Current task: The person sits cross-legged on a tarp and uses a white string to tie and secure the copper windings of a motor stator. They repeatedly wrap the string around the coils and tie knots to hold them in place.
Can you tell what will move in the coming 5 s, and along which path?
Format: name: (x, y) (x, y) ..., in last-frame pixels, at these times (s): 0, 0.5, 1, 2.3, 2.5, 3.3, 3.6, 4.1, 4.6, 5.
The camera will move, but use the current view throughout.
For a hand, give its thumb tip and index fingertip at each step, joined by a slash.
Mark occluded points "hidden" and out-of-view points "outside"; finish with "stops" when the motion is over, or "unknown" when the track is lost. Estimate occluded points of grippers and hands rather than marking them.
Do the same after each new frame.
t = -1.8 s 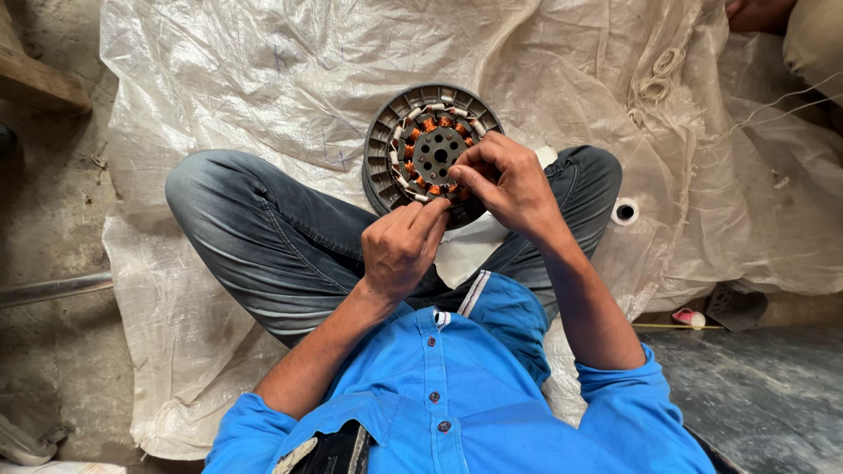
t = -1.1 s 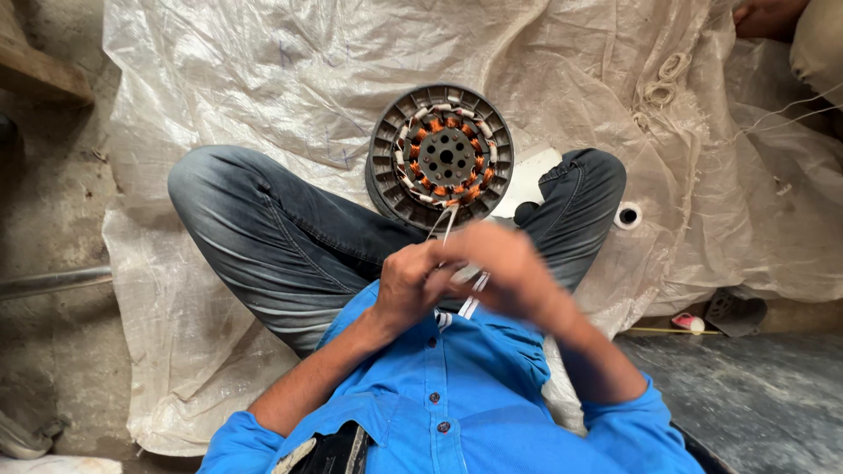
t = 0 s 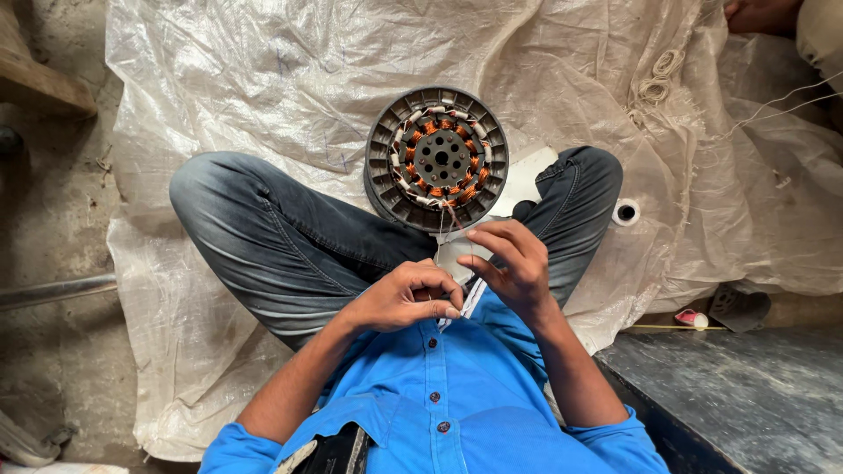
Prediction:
white string: (444, 229) (434, 233) (437, 244) (431, 255) (425, 260) (444, 250) (446, 243) (443, 232) (418, 194) (413, 196)
black smartphone: (333, 453) (333, 453) (333, 453) (333, 453) (333, 453) (333, 453) (333, 453) (333, 453) (246, 389) (187, 345)
left hand: (455, 317)/(457, 309) (444, 293)/(448, 279) (457, 311)/(467, 307) (384, 275)/(398, 265) (370, 276)/(385, 266) (409, 278)/(425, 277) (410, 273)/(427, 268) (387, 210)/(408, 200) outside outside
right hand: (456, 259)/(466, 237) (513, 266)/(516, 256) (491, 277)/(484, 266) (454, 250)/(468, 237) (452, 242)/(461, 238) (440, 266)/(442, 258) (441, 272)/(449, 267) (457, 228)/(462, 222) (460, 215)/(463, 208) (457, 212)/(462, 207)

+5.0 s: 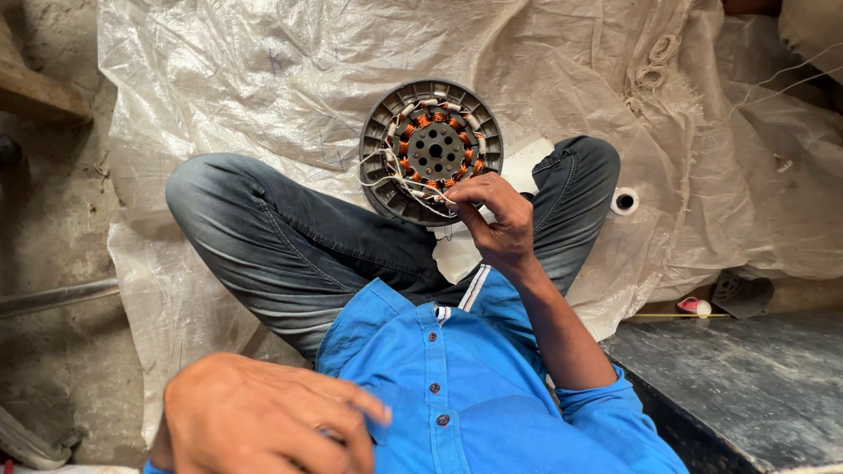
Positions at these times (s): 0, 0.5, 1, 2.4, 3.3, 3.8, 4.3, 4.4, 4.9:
white string: (407, 188) (411, 186) (406, 187) (430, 208) (433, 190) (475, 206) (460, 204) (471, 204) (448, 215)
black smartphone: (182, 338) (126, 299) (249, 326) (244, 335) stops
left hand: outside (109, 308)/(137, 279) (265, 319)/(224, 289) (417, 234)/(426, 207) (437, 209)/(424, 201) (423, 198)/(414, 202) (422, 203)/(426, 180) (432, 206)/(442, 180) (434, 211)/(423, 195)
right hand: (451, 203)/(456, 197) (454, 203)/(456, 197) (450, 213)/(452, 207) (451, 238)/(459, 230) (449, 266)/(450, 256) (604, 232)/(603, 224) (600, 216)/(622, 202) (561, 216)/(577, 199) (455, 228)/(461, 223)

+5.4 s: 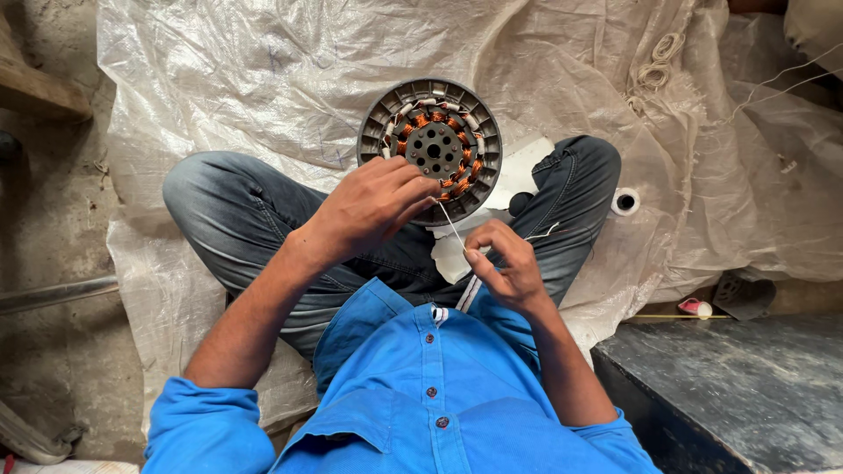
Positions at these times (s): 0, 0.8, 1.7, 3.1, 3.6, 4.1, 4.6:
white string: (452, 225) (445, 210) (431, 173) (444, 208) (440, 225) stops
left hand: (430, 208)/(432, 190) (427, 185)/(424, 178) (424, 211)/(428, 195) stops
right hand: (469, 252)/(475, 253) (454, 224)/(463, 212) (441, 185)/(447, 178) (460, 293)/(454, 278) (427, 264)/(427, 260) (478, 246)/(495, 223) (442, 234)/(445, 229)

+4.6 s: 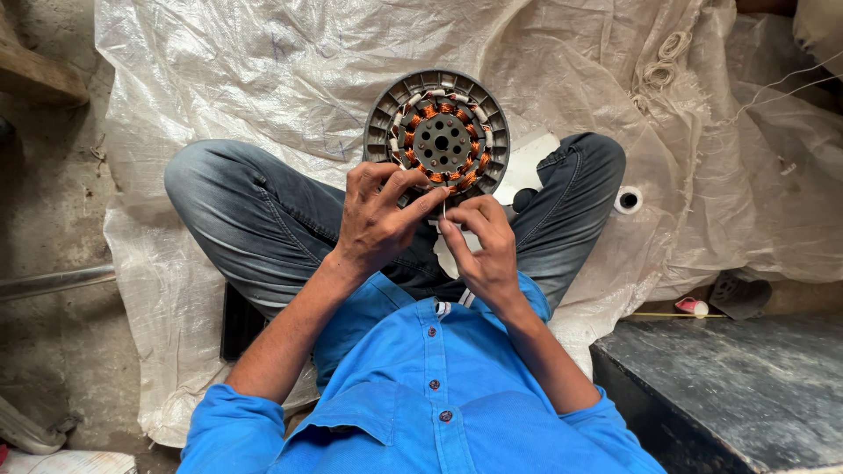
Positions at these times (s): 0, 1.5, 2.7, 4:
white string: (444, 211) (437, 223) (434, 225) (429, 228)
left hand: (424, 207)/(444, 188) (418, 212)/(442, 195) (424, 220)/(440, 204) (434, 271)/(443, 272)
right hand: (443, 226)/(447, 220) (466, 280)/(460, 288) (423, 310)/(431, 307) (542, 258)/(544, 246)

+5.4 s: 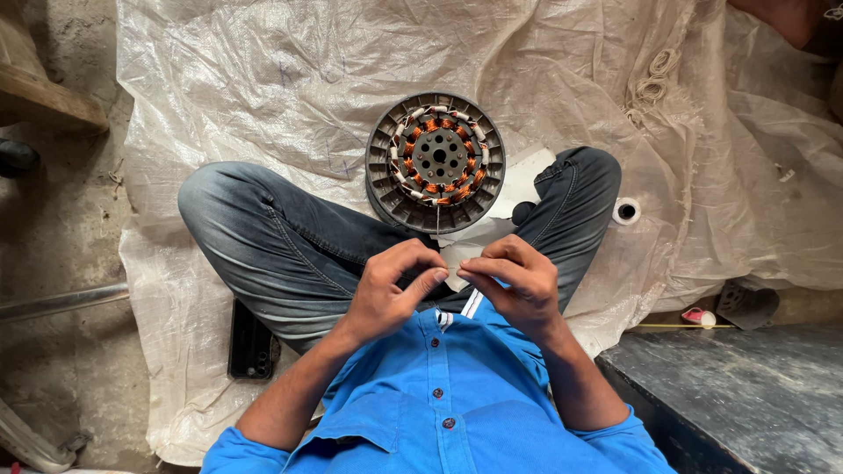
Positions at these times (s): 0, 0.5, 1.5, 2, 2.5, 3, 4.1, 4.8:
white string: (437, 224) (439, 219) (428, 214) (438, 206) (437, 208) (436, 210) (376, 244) (443, 217)
thin copper wire needle: (453, 269) (459, 235) (452, 186) (450, 191) (447, 196) (444, 201) hidden (683, 209)
left hand: (441, 275)/(437, 269) (448, 248)/(448, 241) (428, 237)/(422, 225) (438, 228)/(442, 214) (442, 218)/(444, 206) (447, 243)/(444, 232) (419, 277)/(439, 276) (409, 269)/(423, 271)
right hand: (463, 278)/(466, 264) (476, 232)/(482, 230) (461, 182)/(464, 178) (449, 170)/(453, 170) (450, 170)/(454, 168) (443, 227)/(453, 197) (466, 255)/(471, 251) (659, 210)/(651, 204)

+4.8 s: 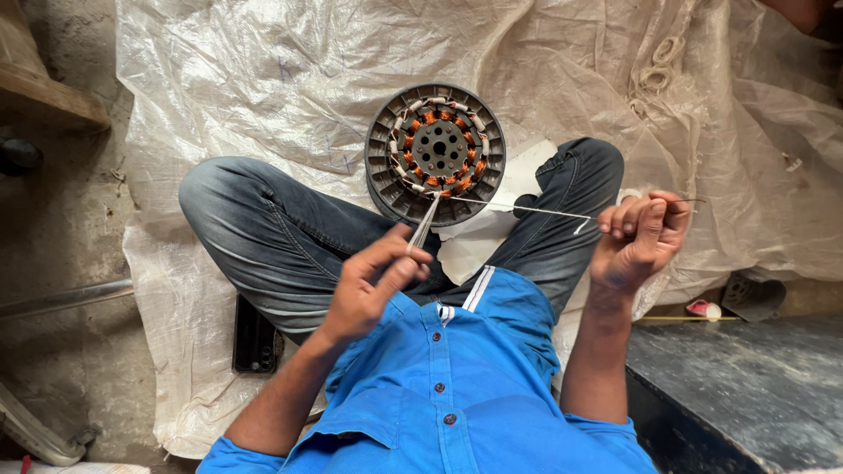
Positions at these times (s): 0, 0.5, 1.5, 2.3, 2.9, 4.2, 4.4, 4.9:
white string: (441, 211) (432, 219) (439, 164) (439, 155) (456, 220) (450, 217) (444, 207) (444, 213)
left hand: (406, 263)/(422, 265) (435, 249)/(454, 240) (436, 215)/(434, 193) (436, 212)/(442, 192) stops
right hand: (664, 202)/(655, 195) (449, 236)/(445, 218) (448, 202)/(454, 197) (444, 180)/(449, 170) (497, 304)/(498, 307) (447, 235)/(460, 212) (442, 220)/(449, 211) (444, 228)/(450, 223)

